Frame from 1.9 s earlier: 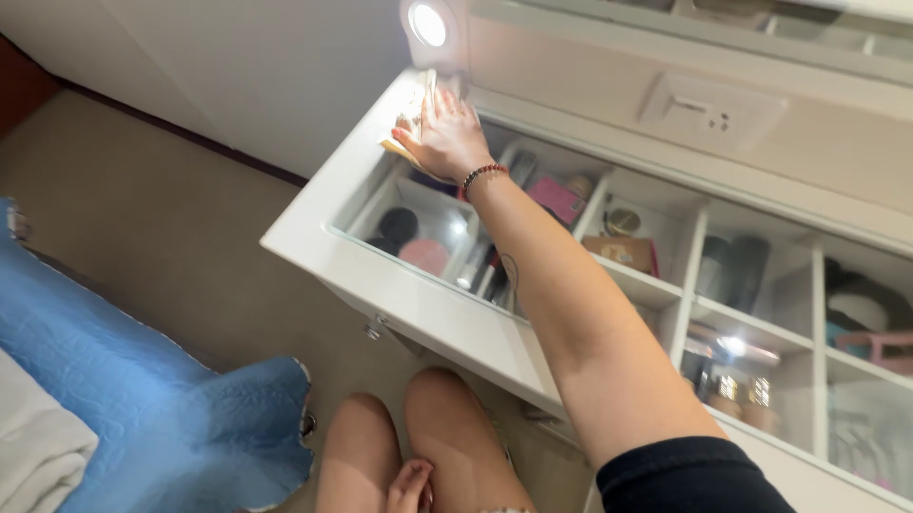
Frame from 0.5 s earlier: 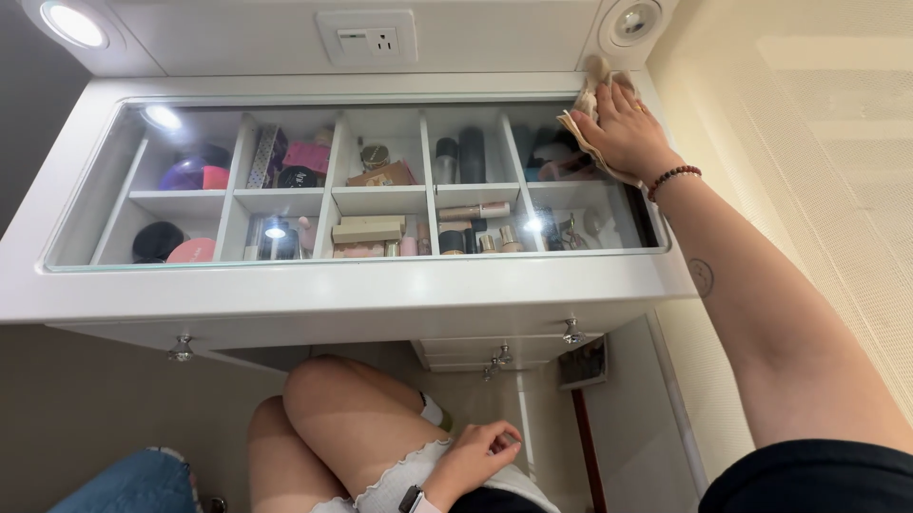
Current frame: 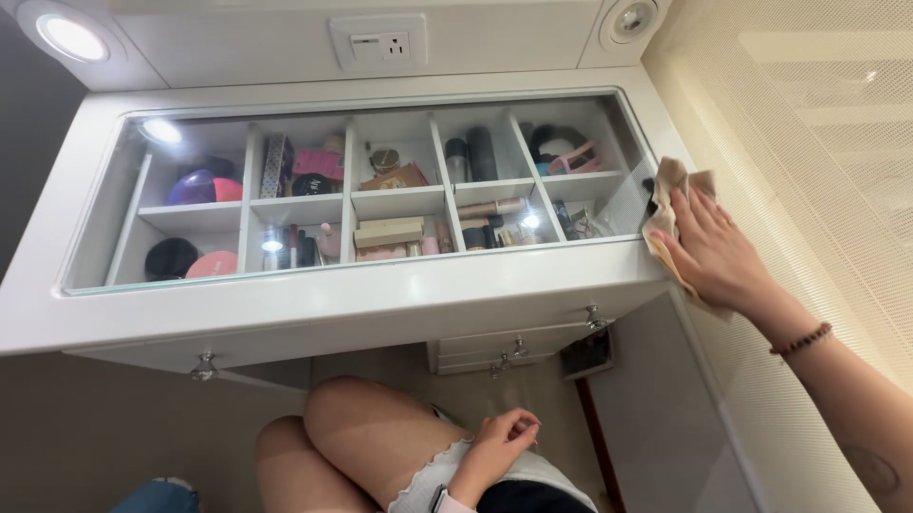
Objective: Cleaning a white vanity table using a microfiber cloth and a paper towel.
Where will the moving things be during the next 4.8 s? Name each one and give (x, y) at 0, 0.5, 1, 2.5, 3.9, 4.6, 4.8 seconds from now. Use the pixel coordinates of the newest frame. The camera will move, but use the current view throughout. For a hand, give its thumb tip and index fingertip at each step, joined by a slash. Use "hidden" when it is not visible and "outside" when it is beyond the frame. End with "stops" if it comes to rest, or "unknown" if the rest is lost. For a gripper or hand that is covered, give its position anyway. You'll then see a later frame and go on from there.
beige paper towel: (679, 221) (528, 263) (319, 257) (596, 121) (209, 220) (328, 293) (456, 294)
left hand: (535, 429)/(535, 424) (526, 430)/(532, 428) (535, 431)/(540, 432) (521, 439)/(528, 436) (519, 436)/(527, 437) (505, 438)/(513, 435) (504, 437)/(512, 433)
right hand: (659, 233)/(681, 188) (504, 286)/(528, 216) (275, 291)/(315, 211) (556, 115)/(600, 83) (160, 245)/(207, 175) (317, 328)/(293, 265) (446, 331)/(423, 265)

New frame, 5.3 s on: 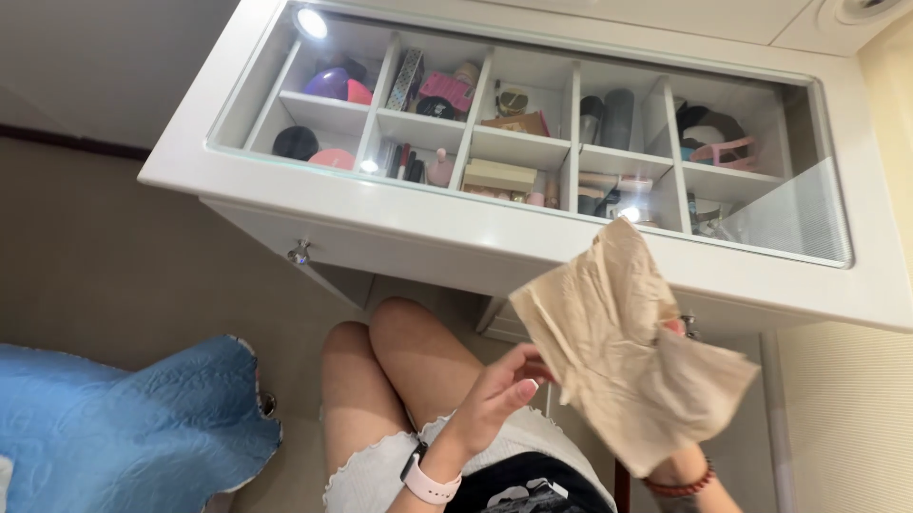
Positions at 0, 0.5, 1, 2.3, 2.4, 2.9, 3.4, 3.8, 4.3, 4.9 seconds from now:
beige paper towel: (628, 349) (449, 365) (400, 373) (453, 399) (450, 395) (451, 392) (399, 375) (382, 367) (472, 400) (462, 389)
left hand: (545, 377)/(562, 361) (411, 376)/(421, 415) (384, 401)/(412, 427) (430, 349)/(393, 339) (426, 363)/(393, 356) (408, 368)/(389, 353) (377, 345)/(374, 355) (351, 355)/(353, 369) (417, 414)/(389, 344) (422, 374)/(427, 358)
right hand: (740, 413)/(723, 370) (542, 351)/(520, 326) (437, 389)/(437, 361) (455, 413)/(454, 356) (456, 415)/(456, 355) (455, 415)/(449, 361) (425, 457)/(423, 373) (453, 394)/(434, 362) (511, 364)/(496, 351) (472, 332)/(485, 325)

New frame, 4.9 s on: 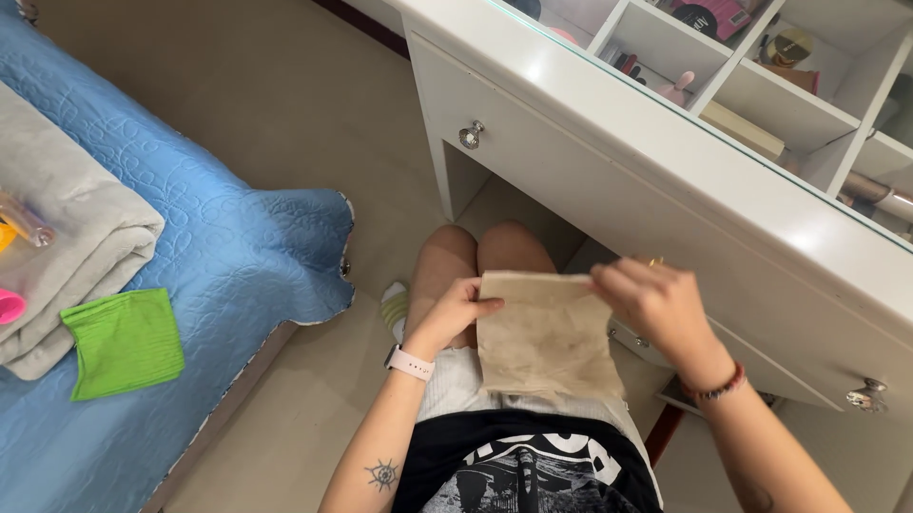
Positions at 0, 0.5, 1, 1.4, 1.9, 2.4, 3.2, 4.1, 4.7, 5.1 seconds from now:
beige paper towel: (545, 335) (535, 339) (540, 339) (535, 333) (552, 321) (555, 316) (540, 329) outside outside (895, 55)
left hand: (506, 305)/(512, 295) (467, 310)/(479, 302) (487, 309)/(474, 305) (505, 321)/(492, 298) (507, 298)/(499, 290) (556, 296)/(558, 284) (506, 273)/(494, 244) (490, 296)/(485, 278) (483, 300)/(479, 284) (480, 305)/(477, 293)
right hand: (591, 285)/(608, 286) (574, 340)/(587, 329) (599, 315)/(599, 328) (575, 323)/(582, 307) (519, 327)/(536, 287) (511, 351)/(536, 295) (591, 322)/(578, 318) outside (893, 220)/(905, 173) (837, 38)/outside

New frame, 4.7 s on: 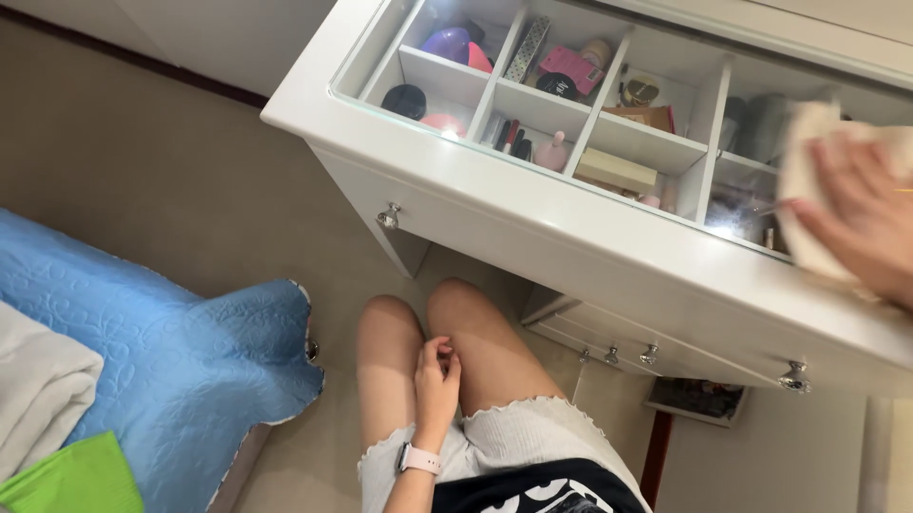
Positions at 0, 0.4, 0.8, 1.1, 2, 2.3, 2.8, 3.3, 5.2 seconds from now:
beige paper towel: (842, 192) (750, 63) (570, 6) outside outside (425, 27) outside (351, 111) outside
left hand: (454, 355)/(446, 340) (453, 361)/(446, 349) (456, 364)/(450, 353) (457, 368)/(451, 358) (337, 339)/(292, 334) (333, 325)/(299, 322) (334, 329)/(301, 326) (331, 338)/(298, 333) unknown
right hand: (789, 211)/(787, 166) (697, 59)/(756, 18) (517, 4)/outside outside (442, 4)/outside (394, 57)/outside (411, 24)/outside (320, 118)/(323, 56) outside

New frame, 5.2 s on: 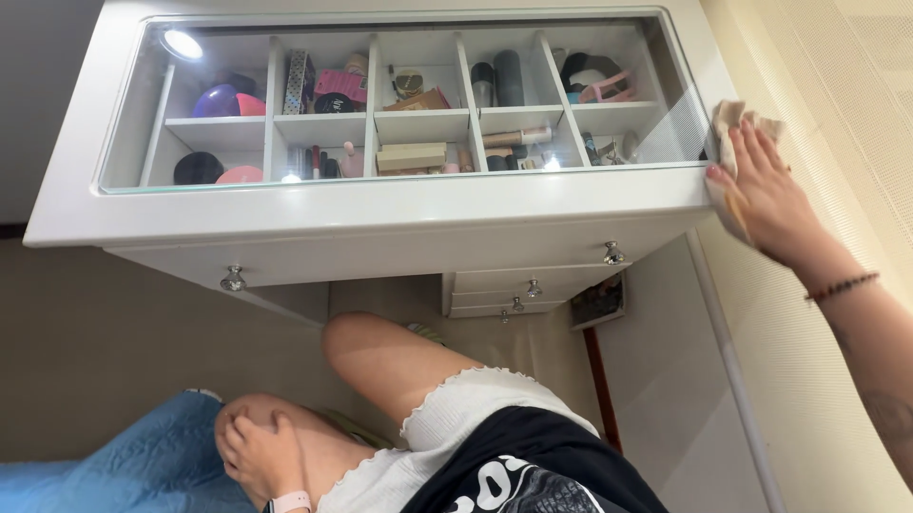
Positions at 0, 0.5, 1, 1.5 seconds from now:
beige paper towel: (742, 164) (517, 195) (268, 206) (197, 207)
right hand: (728, 172)/(724, 135) (501, 248)/(504, 175) (245, 248)/(234, 179) (190, 239)/(166, 183)

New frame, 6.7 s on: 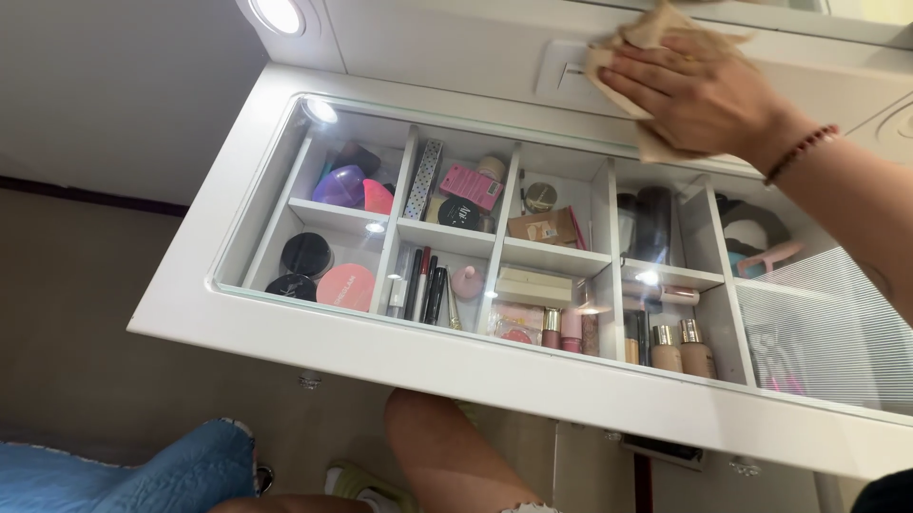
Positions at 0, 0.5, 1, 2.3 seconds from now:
beige paper towel: (659, 78) (689, 130) (482, 136) (595, 172)
right hand: (634, 113)/(604, 69) (674, 178)/(629, 136) (446, 152)/(435, 114) (573, 173)/(558, 133)

